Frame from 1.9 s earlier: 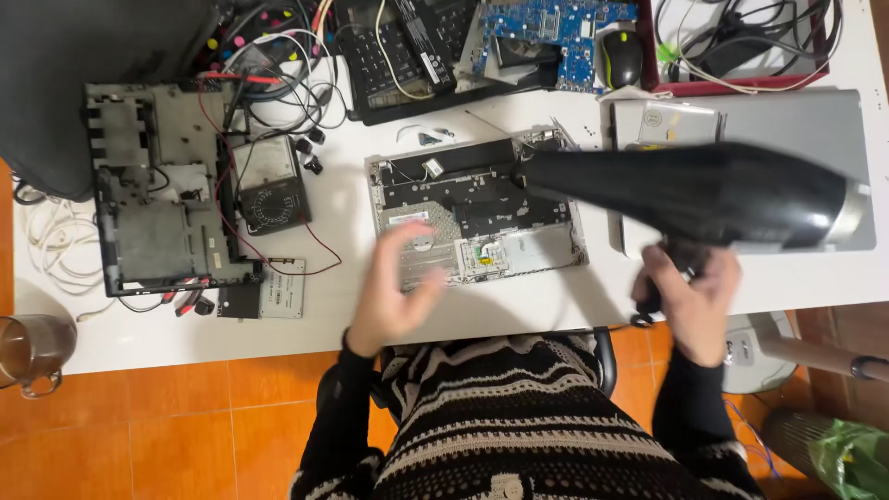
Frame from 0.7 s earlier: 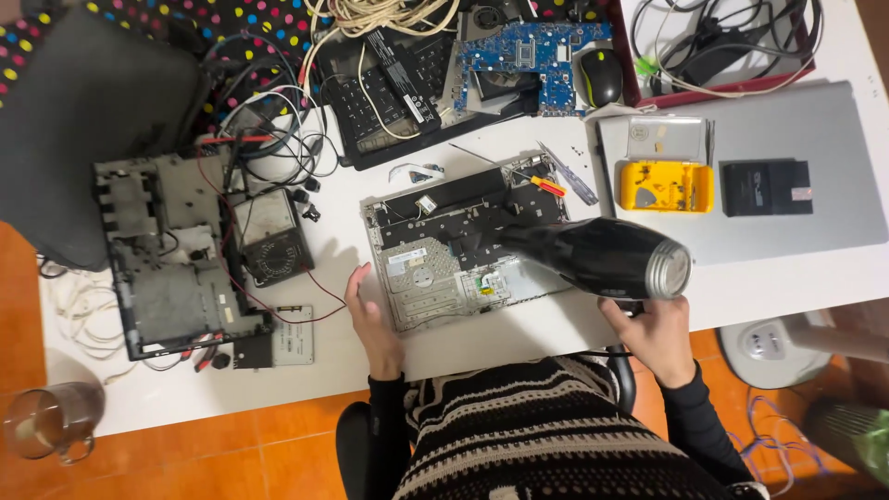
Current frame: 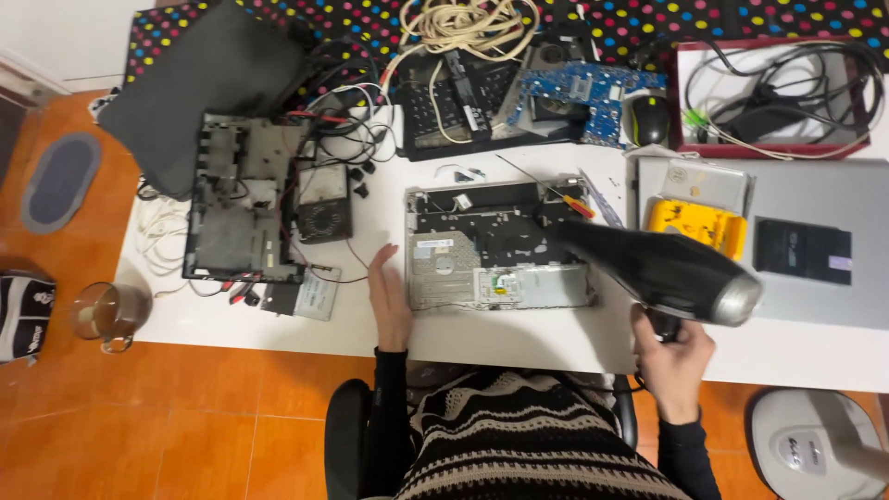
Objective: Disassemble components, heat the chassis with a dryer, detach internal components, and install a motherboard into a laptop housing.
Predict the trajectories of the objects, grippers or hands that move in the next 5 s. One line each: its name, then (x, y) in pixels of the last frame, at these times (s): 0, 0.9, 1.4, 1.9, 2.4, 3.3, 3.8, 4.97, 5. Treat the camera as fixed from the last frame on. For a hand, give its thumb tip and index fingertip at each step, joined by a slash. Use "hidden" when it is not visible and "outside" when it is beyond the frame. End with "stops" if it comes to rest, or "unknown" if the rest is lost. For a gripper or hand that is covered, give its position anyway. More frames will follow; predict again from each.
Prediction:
black hair dryer: (670, 274) (544, 246) (538, 191) (642, 286) (689, 248) (594, 312) (561, 203) (665, 182) (655, 170)
left hand: (387, 267)/(387, 246) (387, 260)/(395, 242) (391, 267)/(383, 241) (394, 258)/(389, 239) (397, 256)/(389, 234) (394, 261)/(392, 238) (386, 261)/(392, 236) (400, 264)/(407, 244) (402, 264)/(408, 243)
right hand: (637, 310)/(645, 305) (549, 288)/(566, 284) (528, 236)/(543, 226) (637, 331)/(655, 302) (669, 291)/(679, 280) (616, 364)/(634, 323) (561, 249)/(577, 234) (637, 247)/(644, 255) (625, 235)/(632, 238)

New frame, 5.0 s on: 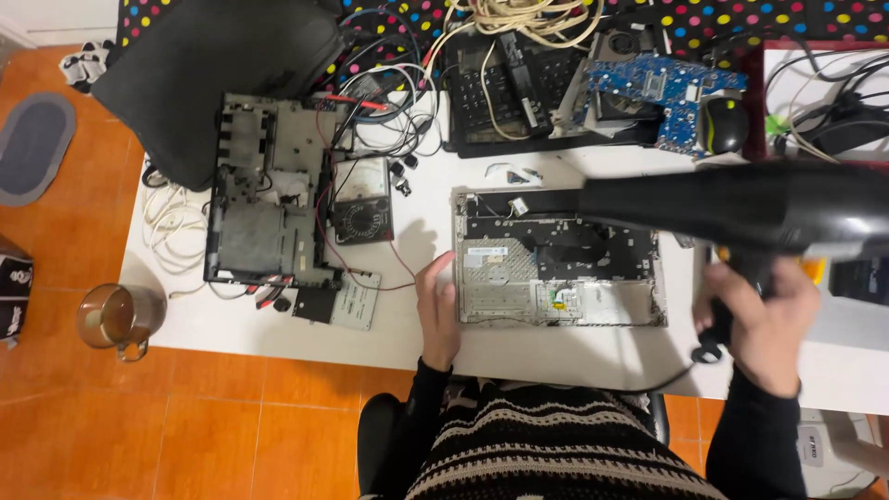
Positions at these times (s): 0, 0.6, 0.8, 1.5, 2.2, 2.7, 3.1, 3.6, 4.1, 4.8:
black hair dryer: (764, 208) (485, 13) outside (396, 24) (406, 5) stops
left hand: (448, 283)/(450, 257) (443, 329)/(434, 300) (404, 324)/(394, 296) (397, 325)/(386, 302) (440, 321)/(430, 298) (654, 308)/(674, 293) unknown
right hand: (715, 273)/(719, 276) (472, 9)/(480, 11) (407, 15)/(423, 15) (392, 52)/(393, 47) (657, 196)/(638, 185) (653, 232)/(639, 217) (656, 213)/(642, 196) (656, 205)/(650, 193) (649, 213)/(650, 201) (669, 202)/(667, 193)

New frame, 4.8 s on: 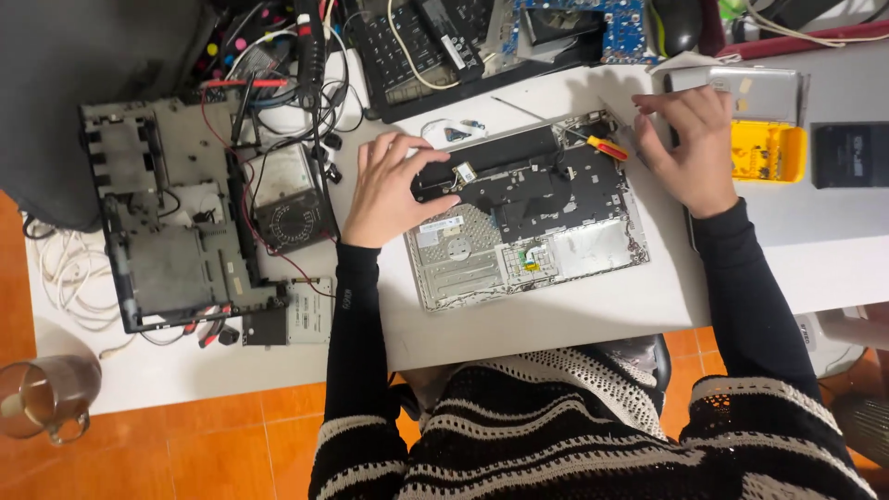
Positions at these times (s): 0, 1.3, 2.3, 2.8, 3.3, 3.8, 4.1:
small blue circuit board: (456, 133) (456, 133) (456, 133) (456, 133) (441, 107) (423, 96) (418, 134)
white ribbon cable: (443, 122) (443, 122) (443, 122) (443, 122) (421, 99) (410, 73) (404, 115)
left hand: (454, 201)/(441, 160) (374, 124)/(377, 100) (380, 128)/(384, 105) (384, 129)/(388, 107) (387, 129)/(392, 108) (420, 136)/(416, 107) (431, 148)/(437, 123)
right hand: (644, 122)/(640, 112) (472, 129)/(474, 105) (457, 120)/(457, 102) (456, 116)/(458, 100) (452, 114)/(458, 101) (446, 106)/(440, 93) (440, 137)/(432, 127)

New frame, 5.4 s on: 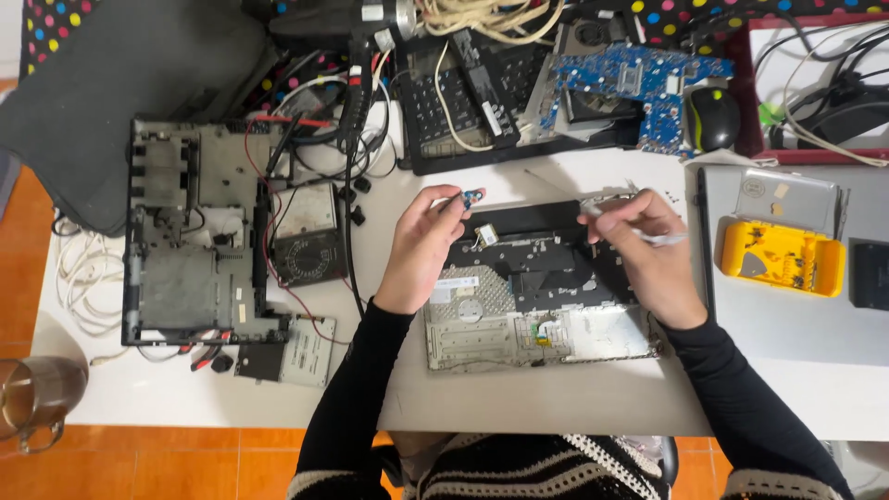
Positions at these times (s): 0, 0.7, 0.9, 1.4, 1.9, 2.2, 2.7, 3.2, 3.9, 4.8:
small blue circuit board: (468, 199) (466, 195) (467, 210) (455, 199) (443, 196) (447, 193) (447, 200) (447, 204) (461, 202) (509, 236)
white ribbon cable: (650, 236) (620, 225) (623, 227) (619, 235) (624, 229) (635, 226) (619, 235) (621, 233) (599, 245) (586, 249)
left hand: (455, 209)/(463, 194) (467, 212)/(465, 199) (469, 223)/(464, 208) (454, 214)/(450, 197) (445, 207)/(440, 191) (449, 211)/(443, 194) (450, 212)/(446, 196) (447, 216)/(442, 193) (464, 222)/(455, 185) (506, 255)/(506, 214)
right hand: (604, 224)/(614, 223) (578, 227)/(575, 210) (582, 229)/(578, 219) (578, 233)/(575, 223) (585, 223)/(582, 213) (591, 223)/(585, 214) (577, 231)/(569, 212) (581, 224)/(572, 206) (562, 240)/(555, 228) (543, 251)/(529, 243)

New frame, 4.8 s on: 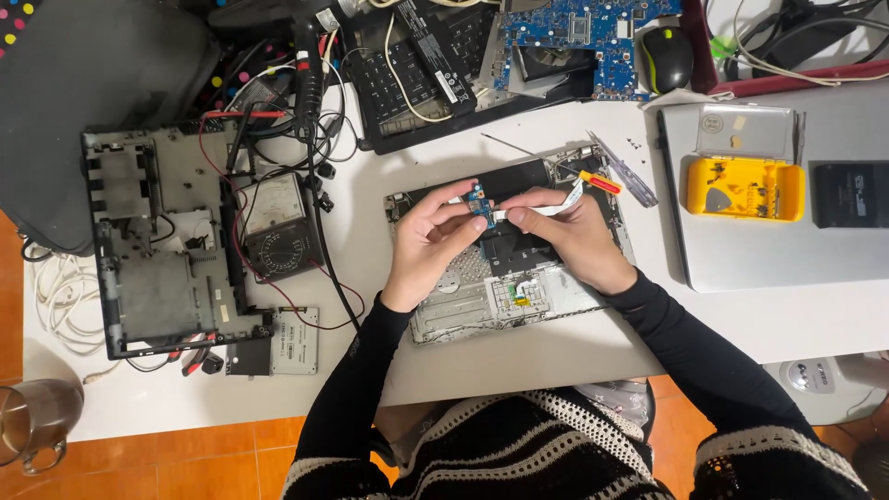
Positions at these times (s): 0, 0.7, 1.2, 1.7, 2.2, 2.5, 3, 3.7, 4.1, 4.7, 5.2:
small blue circuit board: (481, 206) (478, 205) (478, 206) (479, 204) (479, 207) (478, 206) (483, 211) (486, 211) (468, 184) (452, 143) (453, 147)
white ribbon cable: (553, 208) (562, 225) (523, 211) (510, 209) (512, 217) (508, 220) (512, 217) (513, 220) (501, 191) (482, 155) (478, 158)
left hand: (479, 224)/(475, 184) (474, 221)/(472, 184) (474, 222)/(471, 183) (475, 222)/(475, 183) (478, 229)/(476, 188) (480, 231)/(476, 190) (483, 231)/(483, 193) (484, 234)/(485, 193) (471, 205)/(470, 159) (452, 184)/(452, 107) (449, 185)/(448, 108)
right hand: (515, 216)/(501, 210) (520, 237)/(511, 204) (529, 226)/(513, 205) (524, 219)/(510, 200) (511, 228)/(504, 207) (510, 227)/(504, 211) (507, 226)/(501, 208) (505, 229)/(502, 216) (495, 201)/(488, 191) (483, 164)/(476, 159) (485, 164)/(482, 167)

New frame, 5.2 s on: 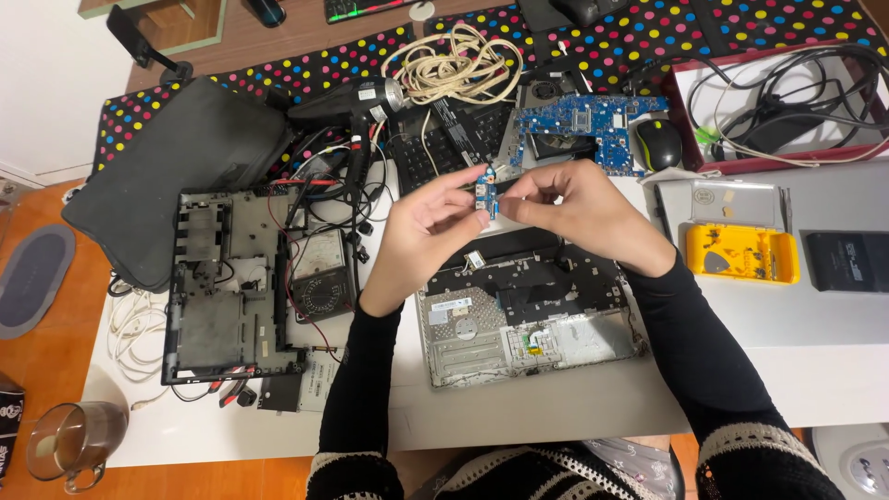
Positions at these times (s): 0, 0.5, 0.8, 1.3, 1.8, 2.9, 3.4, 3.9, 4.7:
left hand: (483, 223)/(483, 168) (482, 221)/(482, 168) (484, 223)/(485, 170) (484, 223)/(484, 171) (483, 225)/(481, 172) (486, 229)/(481, 176) (482, 240)/(484, 185) stops
right hand: (511, 209)/(508, 213) (508, 209)/(504, 211) (509, 212)/(507, 216) (508, 211)/(503, 211) (505, 215)/(504, 220) (505, 217)/(500, 213) (507, 228)/(502, 221) stops

